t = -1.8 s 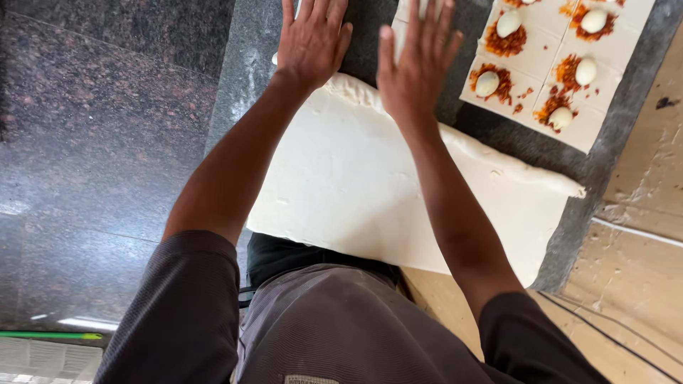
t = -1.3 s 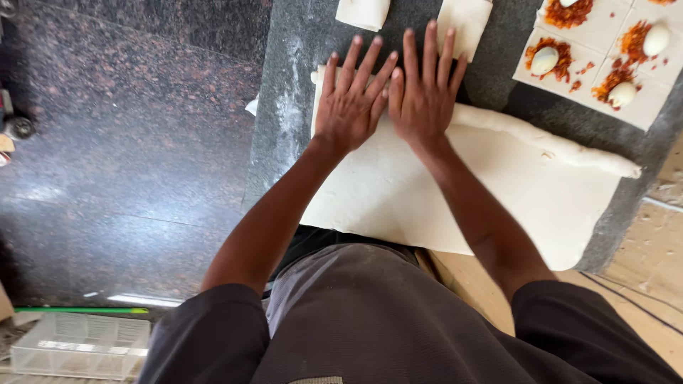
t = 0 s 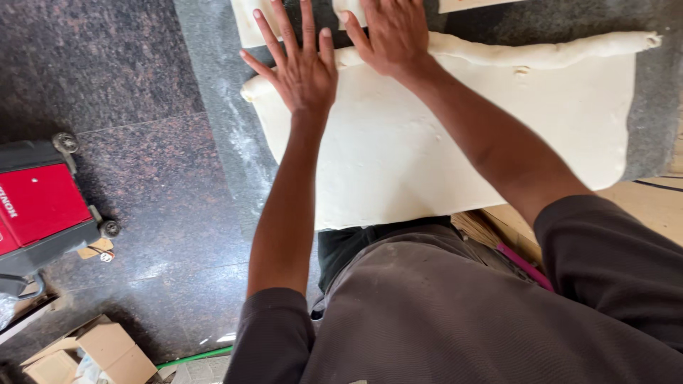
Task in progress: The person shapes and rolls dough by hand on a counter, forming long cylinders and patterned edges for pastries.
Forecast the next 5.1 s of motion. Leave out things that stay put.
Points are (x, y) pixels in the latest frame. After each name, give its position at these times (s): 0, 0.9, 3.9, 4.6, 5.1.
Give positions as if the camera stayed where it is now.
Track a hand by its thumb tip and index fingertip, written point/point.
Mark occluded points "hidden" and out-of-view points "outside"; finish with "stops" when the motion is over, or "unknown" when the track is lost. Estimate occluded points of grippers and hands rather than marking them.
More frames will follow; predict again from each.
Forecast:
large partly rolled dough sheet: (438, 123) (451, 125) (449, 118) (447, 129) (427, 147)
left hand: (327, 41)/(305, 9) (375, 51)/(360, 18) (589, 10)/outside (571, 15)/outside (585, 64)/(594, 22)

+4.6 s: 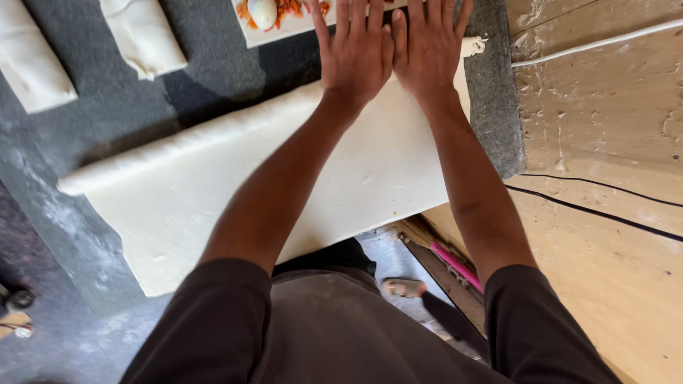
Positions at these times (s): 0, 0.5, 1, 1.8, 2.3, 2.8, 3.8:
large partly rolled dough sheet: (293, 165) (284, 184) (286, 176) (246, 185) (252, 182) (245, 164) (283, 173)
left hand: (382, 35)/outside (408, 83)/(401, 42) (359, 84)/(341, 40) (217, 91)/(183, 62) (135, 161)/(105, 142) (120, 126)/(103, 108) (174, 166)/(151, 141)
right hand: (400, 20)/outside (417, 73)/(423, 37) (412, 68)/(421, 27) (239, 79)/(232, 40) (190, 139)/(182, 105) (166, 104)/(148, 66) (208, 151)/(203, 117)

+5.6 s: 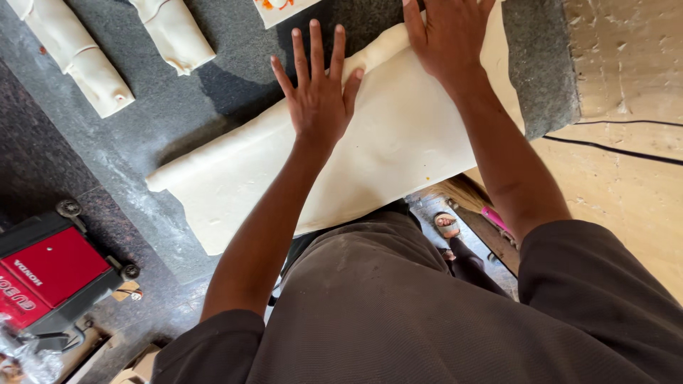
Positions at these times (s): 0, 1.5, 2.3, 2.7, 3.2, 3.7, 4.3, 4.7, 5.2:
large partly rolled dough sheet: (347, 139) (336, 154) (338, 157) (341, 169) (290, 179) (279, 177) (291, 179) (291, 160) (288, 179)
left hand: (361, 72)/(340, 32) (443, 87)/(432, 40) (471, 111)/(457, 57) (314, 134)/(288, 103) (249, 178)/(225, 150) (239, 160)/(214, 129) (227, 175)/(202, 150) (196, 134)/(175, 105) (235, 168)/(216, 140)
right hand: (413, 11)/(418, 11) (487, 11)/outside (488, 40)/(486, 3) (388, 110)/(386, 72) (232, 196)/(225, 146) (225, 168)/(217, 123) (242, 179)/(236, 145) (229, 127)/(227, 93) (259, 152)/(250, 127)

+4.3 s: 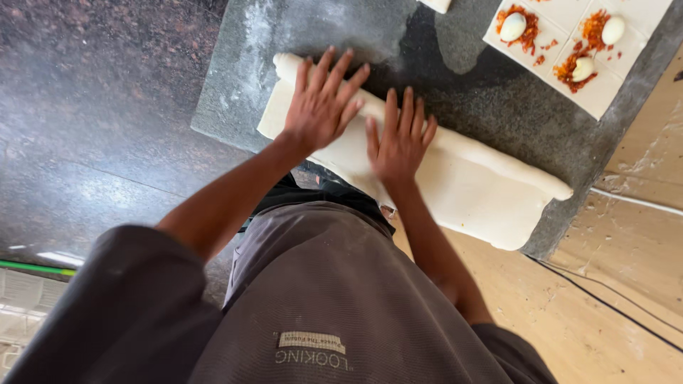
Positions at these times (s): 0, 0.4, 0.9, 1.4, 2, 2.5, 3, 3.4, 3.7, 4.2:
large partly rolled dough sheet: (408, 155) (412, 142) (402, 153) (413, 153) (410, 148) (397, 156) (408, 169) (433, 175) (443, 167) (409, 155)
left hand: (359, 105)/(361, 69) (382, 57)/(382, 22) (377, 107)/(379, 74) (389, 100)/(395, 64) (406, 83)/(411, 51) (446, 164)/(455, 129) (455, 182)/(471, 151) (460, 182)/(475, 154) (436, 168)/(452, 137) (299, 100)/(287, 57)
right hand: (372, 120)/(393, 94) (400, 77)/(417, 56) (408, 115)/(418, 94) (422, 108)/(442, 82) (459, 106)/(480, 86) (550, 160)/(563, 148) (534, 186)/(545, 174) (532, 191)/(542, 182) (536, 199)/(545, 191) (510, 203)/(533, 189)

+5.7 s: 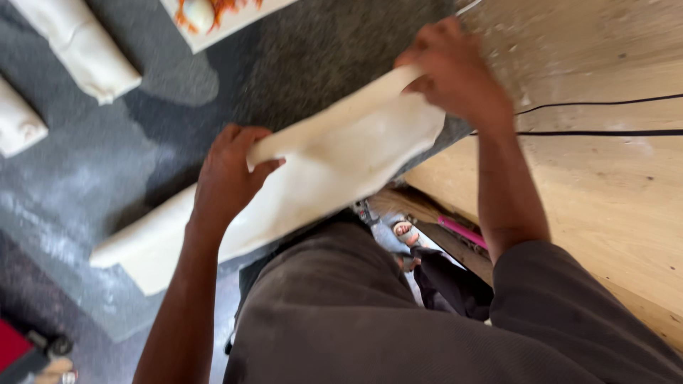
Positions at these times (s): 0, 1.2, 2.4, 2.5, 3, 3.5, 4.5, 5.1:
large partly rolled dough sheet: (283, 187) (312, 129) (276, 136) (276, 135) (279, 157) (252, 176) stops
left hand: (281, 162)/(263, 136) (155, 237)/(127, 229) (140, 236)/(98, 227) (134, 239)/(94, 230) (139, 244)/(88, 235) (100, 259)/(82, 248) (84, 258)/(66, 248) (75, 266)/(61, 256)
right hand: (409, 96)/(400, 74) (419, 25)/(420, 5) (404, 31)/(434, 1) (392, 39)/(419, 4) (193, 273)/(164, 238) (149, 334)/(143, 298) (151, 316)/(118, 303) (166, 310)/(152, 281)

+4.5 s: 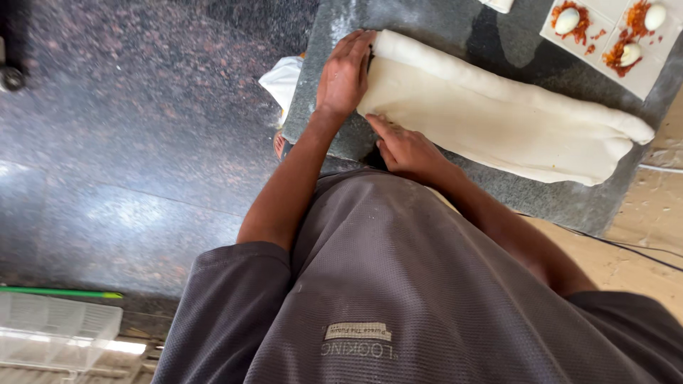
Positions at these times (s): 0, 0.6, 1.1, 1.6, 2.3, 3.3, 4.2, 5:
left hand: (365, 53)/(372, 33) (362, 51)/(365, 34) (363, 53)/(364, 37) (368, 47)/(371, 30) (365, 48)/(368, 31) (369, 50)/(373, 35) (406, 120)/(404, 90) (420, 118)/(406, 82)
right hand: (381, 140)/(371, 107) (396, 146)/(394, 117) (413, 152)/(416, 115) (424, 161)/(434, 122) (460, 164)/(477, 129) (492, 167)/(512, 138) (520, 179)/(542, 147) (545, 190)/(575, 157)

